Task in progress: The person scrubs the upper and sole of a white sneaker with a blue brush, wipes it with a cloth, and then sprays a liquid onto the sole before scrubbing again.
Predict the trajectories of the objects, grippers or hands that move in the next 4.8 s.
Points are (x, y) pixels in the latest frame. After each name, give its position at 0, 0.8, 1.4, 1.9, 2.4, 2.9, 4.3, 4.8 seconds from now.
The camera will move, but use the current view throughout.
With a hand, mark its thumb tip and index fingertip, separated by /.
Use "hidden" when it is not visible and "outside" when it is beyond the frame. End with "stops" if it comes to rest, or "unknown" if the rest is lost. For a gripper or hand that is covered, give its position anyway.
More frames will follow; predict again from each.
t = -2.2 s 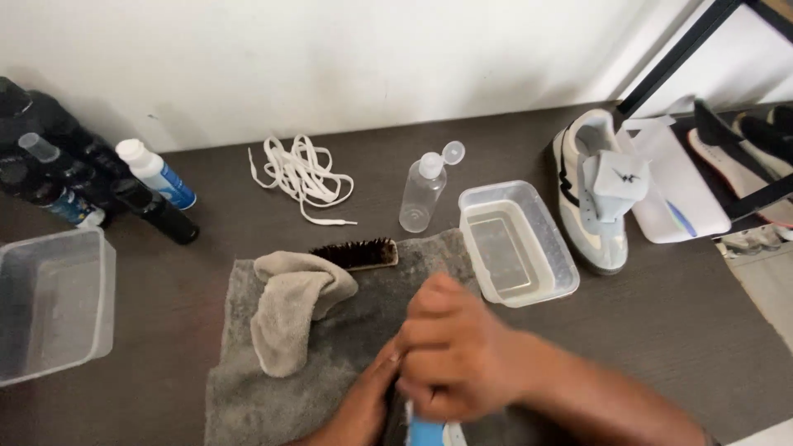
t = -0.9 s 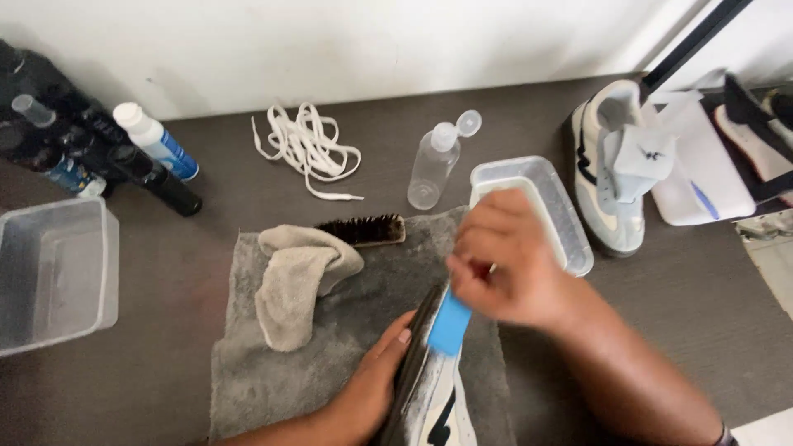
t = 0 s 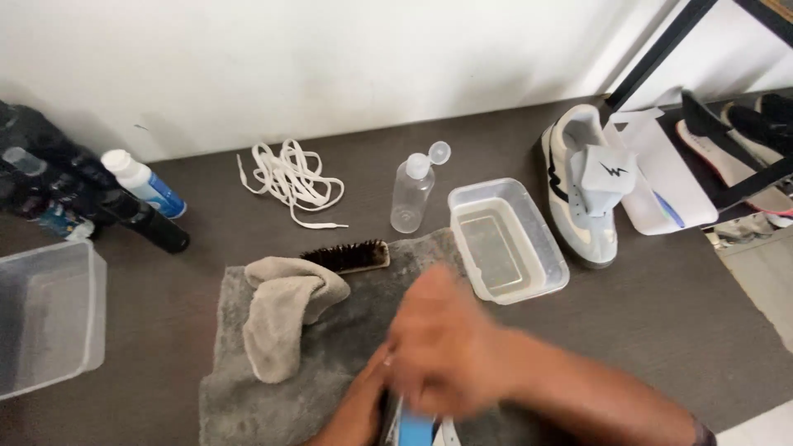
blue scrubbing brush: (416, 429) (410, 441) (444, 317) (411, 444) (434, 355) (420, 370) (417, 434) (439, 353)
white sneaker with soapy dark sole: (431, 434) outside (423, 401) outside (424, 409) (417, 410) (430, 435) (419, 400)
left hand: (398, 344)/(419, 328) (404, 377)/(417, 372) (394, 354)/(415, 336) (401, 347)/(420, 339) (393, 352)/(408, 333) (392, 352)/(411, 334) (396, 349)/(417, 327) (394, 350)/(408, 329)
right hand: (417, 304)/(442, 325) (382, 390)/(402, 388) (454, 255)/(472, 273) (398, 384)/(420, 386) (451, 317)/(464, 322) (435, 304)/(445, 321) (405, 374)/(417, 396) (445, 277)/(463, 291)

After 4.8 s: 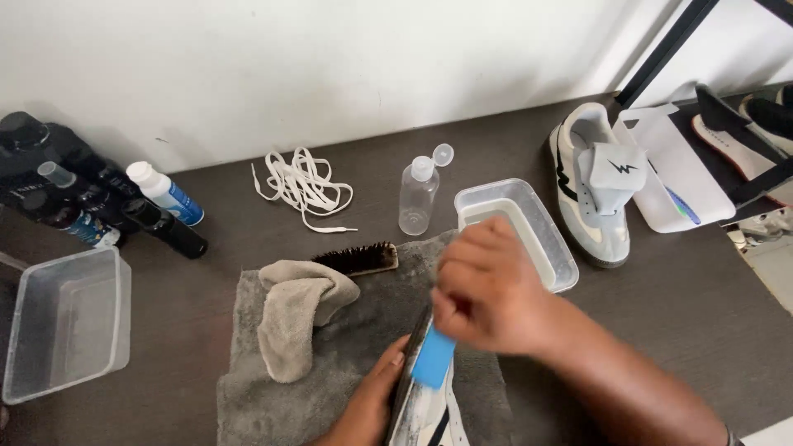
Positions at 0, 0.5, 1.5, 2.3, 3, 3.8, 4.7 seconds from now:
blue scrubbing brush: (435, 356) (408, 437) (429, 334) (438, 336) (415, 425) (421, 432) (429, 349)
white sneaker with soapy dark sole: (425, 406) (434, 443) (422, 412) (422, 410) (421, 433) (421, 436) (421, 415)
right hand: (440, 282)/(458, 295) (432, 287)/(449, 308) (430, 269)/(458, 284) (440, 270)/(461, 288) (422, 351)/(432, 377) (441, 360)/(460, 381) (415, 288)/(453, 306)

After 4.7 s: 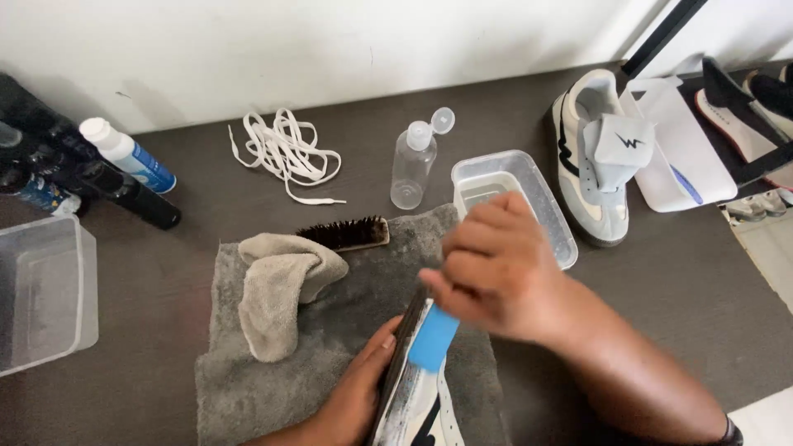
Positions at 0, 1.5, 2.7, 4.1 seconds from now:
blue scrubbing brush: (434, 337) (433, 313) (437, 294) hidden
white sneaker with soapy dark sole: (416, 394) (416, 380) (415, 377) (426, 321)
right hand: (420, 271)/(462, 291) (411, 249)/(463, 260) (426, 226)/(471, 246) (392, 337)/(393, 319)

